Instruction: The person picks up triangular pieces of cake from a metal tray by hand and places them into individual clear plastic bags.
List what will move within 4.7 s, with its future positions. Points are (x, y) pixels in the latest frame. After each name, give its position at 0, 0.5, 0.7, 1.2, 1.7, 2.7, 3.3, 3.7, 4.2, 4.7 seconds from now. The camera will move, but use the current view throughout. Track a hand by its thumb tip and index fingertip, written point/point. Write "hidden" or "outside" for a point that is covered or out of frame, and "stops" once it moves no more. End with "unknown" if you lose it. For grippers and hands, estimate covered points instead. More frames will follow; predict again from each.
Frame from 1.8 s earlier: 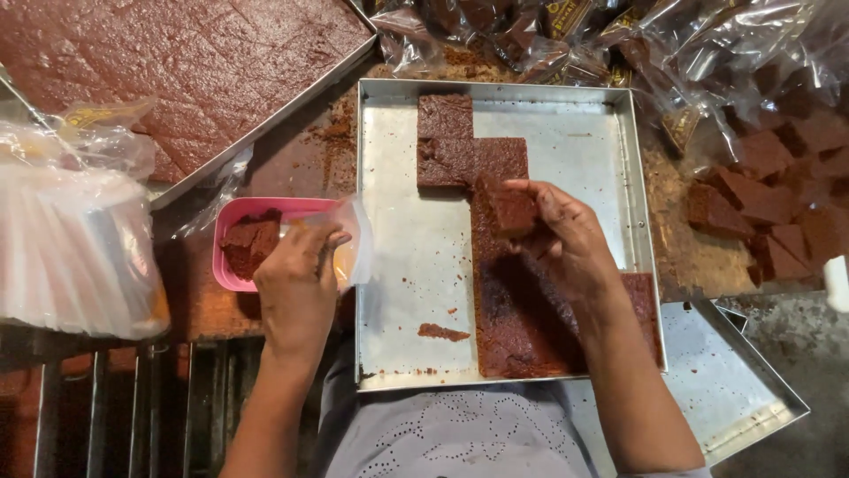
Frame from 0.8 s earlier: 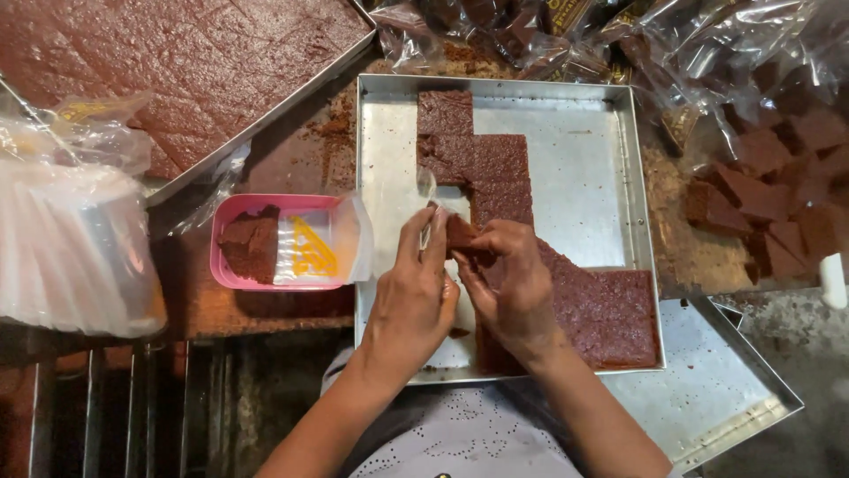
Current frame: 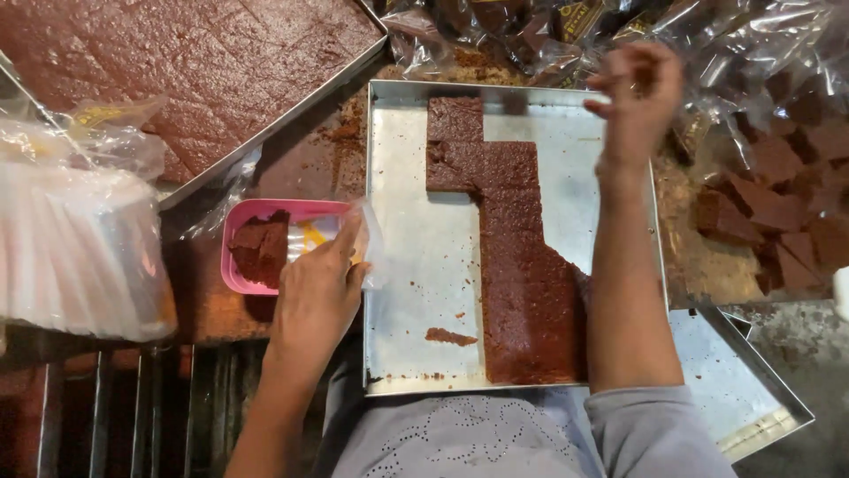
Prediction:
triangular brown cake piece: (464, 112) (466, 80) (500, 157) (545, 189) (503, 275) hidden hidden hidden hidden hidden
triangular brown cake piece: (444, 127) (456, 91) (479, 181) (508, 215) (508, 215) (502, 222) (458, 299) (473, 216) hidden hidden
triangular brown cake piece: (520, 157) (520, 157) (520, 157) (520, 157) (520, 157) (520, 157) (520, 157) (520, 157) (510, 145) (571, 227)
clear plastic bag with yellow print: (338, 242) (335, 243) (336, 243) (343, 243) (443, 216) hidden hidden hidden hidden hidden
clear plastic bag with yellow print: hidden hidden hidden hidden (331, 254) (340, 251) (377, 234) (480, 235) hidden hidden
left hand: (357, 271)/(354, 209) (352, 270)/(359, 242) (347, 268)/(357, 261) (349, 265)/(365, 239) (446, 288)/(466, 216) (344, 254)/(338, 249) (398, 292)/(414, 225) (475, 294)/(515, 256) (345, 267)/(355, 240) (352, 259)/(340, 258)
right hand: (610, 57)/(635, 48) (443, 104)/(477, 64) (475, 175)/(487, 143) (520, 198)/(533, 184) (488, 294)/(508, 265) (498, 235)/(520, 201) (470, 320)/(455, 265) (500, 220)/(504, 184) (502, 171)/(517, 144) (559, 229)/(570, 200)

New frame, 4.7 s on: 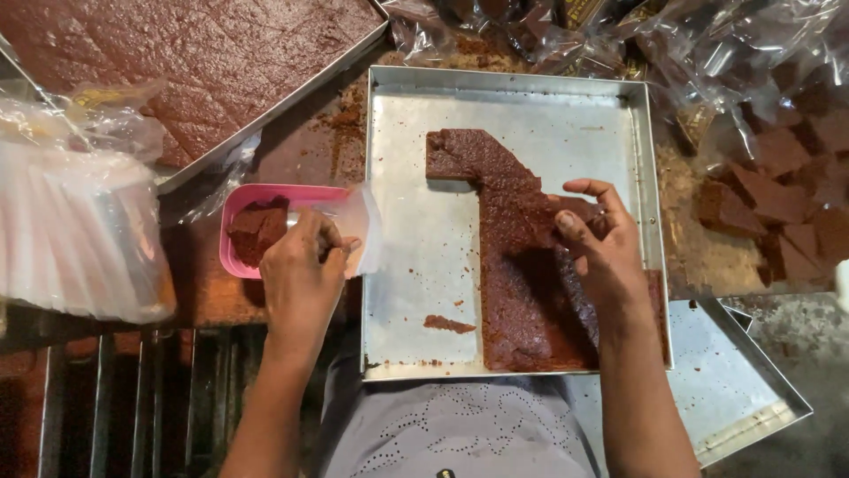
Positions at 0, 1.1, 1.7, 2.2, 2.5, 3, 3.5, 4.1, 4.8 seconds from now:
triangular brown cake piece: (573, 214) (484, 260) (500, 247) hidden hidden hidden hidden hidden hidden
triangular brown cake piece: (501, 162) (501, 162) (501, 162) (498, 161) (502, 167) (479, 244) (627, 94) hidden hidden
triangular brown cake piece: (464, 145) (464, 145) (464, 145) (464, 145) (464, 145) (464, 145) (464, 145) (463, 136) (490, 255)
clear plastic bag with yellow print: (338, 232) (422, 223) (491, 243) hidden hidden hidden hidden hidden hidden
clear plastic bag with yellow print: hidden (324, 239) (324, 239) (339, 229) (336, 230) (426, 222) (642, 75) hidden hidden
clear plastic bag with yellow print: hidden hidden hidden hidden hidden (319, 234) (319, 234) (336, 232) (363, 209)
left hand: (351, 243)/(339, 242) (439, 292)/(464, 211) (464, 283)/(486, 247) (342, 242)/(345, 225) (346, 243)/(348, 232) (432, 276)/(454, 201) (401, 235)/(393, 186) (348, 239)/(343, 230) (400, 266)/(411, 221)
right hand: (561, 215)/(572, 186) (480, 278)/(499, 270) (504, 241)/(498, 225) (494, 164)/(513, 161) (500, 187)/(517, 162) (468, 260)/(476, 227) (616, 89)/(645, 65) (459, 161)/(468, 125) (513, 277)/(514, 235)

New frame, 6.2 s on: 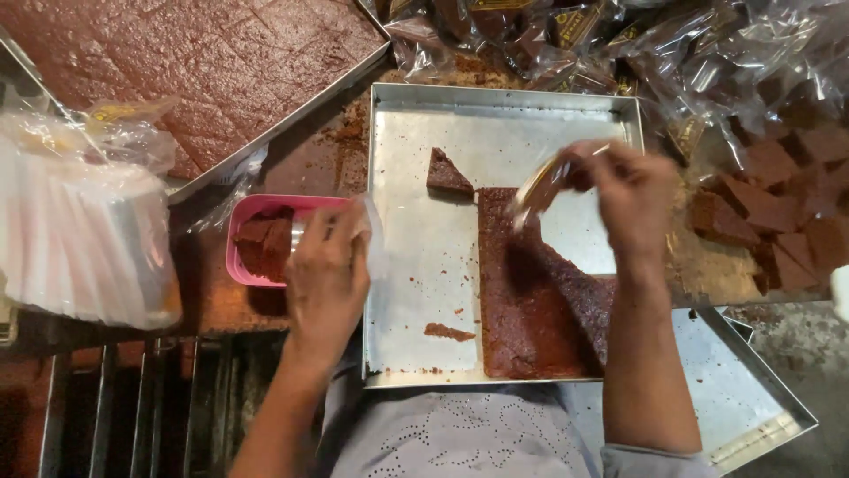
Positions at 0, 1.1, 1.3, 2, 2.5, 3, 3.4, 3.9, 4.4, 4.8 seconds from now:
triangular brown cake piece: (446, 175) (443, 254) (450, 202) hidden hidden hidden hidden hidden hidden hidden
triangular brown cake piece: (522, 199) (522, 199) (522, 199) (504, 194) (542, 218) (535, 246) (502, 252) (519, 239) hidden hidden
triangular brown cake piece: (495, 219) (495, 219) (495, 219) (495, 219) (518, 201) (509, 167) (509, 167) (509, 167) (507, 175) (499, 240)
clear plastic bag with yellow print: (338, 232) (376, 220) (456, 212) hidden hidden hidden hidden hidden hidden hidden
clear plastic bag with yellow print: hidden hidden (331, 243) (343, 236) (346, 239) (393, 193) (447, 232) (517, 231) hidden hidden
clear plastic bag with yellow print: hidden hidden hidden hidden hidden (327, 237) (327, 237) (327, 237) (349, 237) (348, 231)
left hand: (375, 240)/(372, 203) (409, 280)/(418, 208) (457, 273)/(486, 232) (347, 251)/(345, 241) (341, 269)/(360, 235) (416, 256)/(433, 204) (465, 286)/(493, 218) (424, 252)/(432, 205) (356, 251)/(342, 239) (361, 256)/(380, 229)
right hand: (585, 159)/(581, 157) (443, 274)/(447, 243) (464, 233)/(480, 196) (516, 214)/(525, 187) (551, 231)/(571, 190) (558, 241)/(545, 218) (489, 272)/(510, 258) (540, 221)/(535, 216) (491, 194)/(520, 178) (505, 260)/(511, 239)

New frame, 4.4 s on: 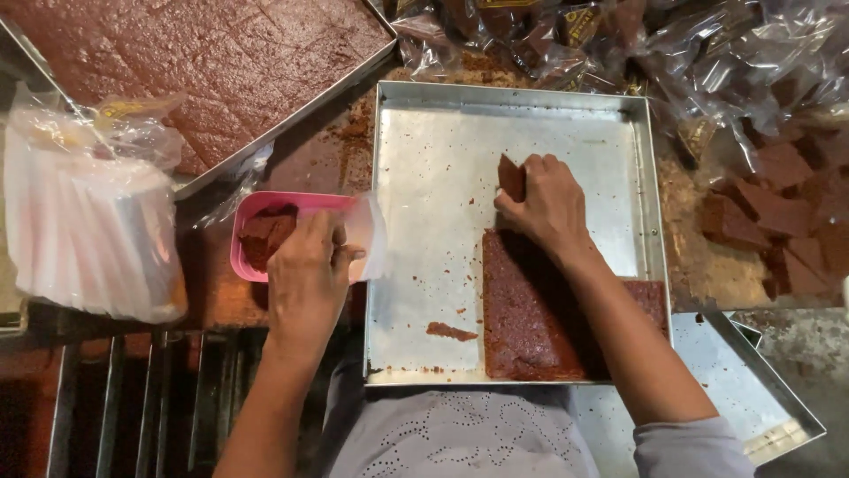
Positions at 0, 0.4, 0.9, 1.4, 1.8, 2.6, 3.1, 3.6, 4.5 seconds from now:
triangular brown cake piece: (512, 178) (500, 244) (471, 272) (464, 206) hidden hidden hidden hidden hidden
triangular brown cake piece: (529, 239) (529, 239) (529, 239) (529, 239) (529, 239) (553, 228) (513, 274) (508, 250) (583, 102)
clear plastic bag with yellow print: (350, 239) (350, 233) (395, 229) (475, 212) hidden hidden hidden hidden hidden
clear plastic bag with yellow print: hidden hidden (330, 243) (330, 243) (348, 234) (349, 235) (411, 215) (447, 224) (618, 108)
left hand: (359, 252)/(344, 240) (363, 257)/(382, 231) (435, 275)/(446, 215) (493, 285)/(526, 261) (365, 244)/(371, 191) (351, 254)/(350, 246) (442, 292)/(470, 211) (478, 293)/(501, 216) (363, 252)/(354, 189)
right hand: (496, 196)/(525, 181) (507, 264)/(514, 244) (474, 286)/(490, 263) (472, 269)/(464, 247) (642, 167)/(662, 131) (550, 240)/(553, 216) (516, 299)/(532, 267) (499, 269)/(509, 264) (627, 165)/(639, 128)

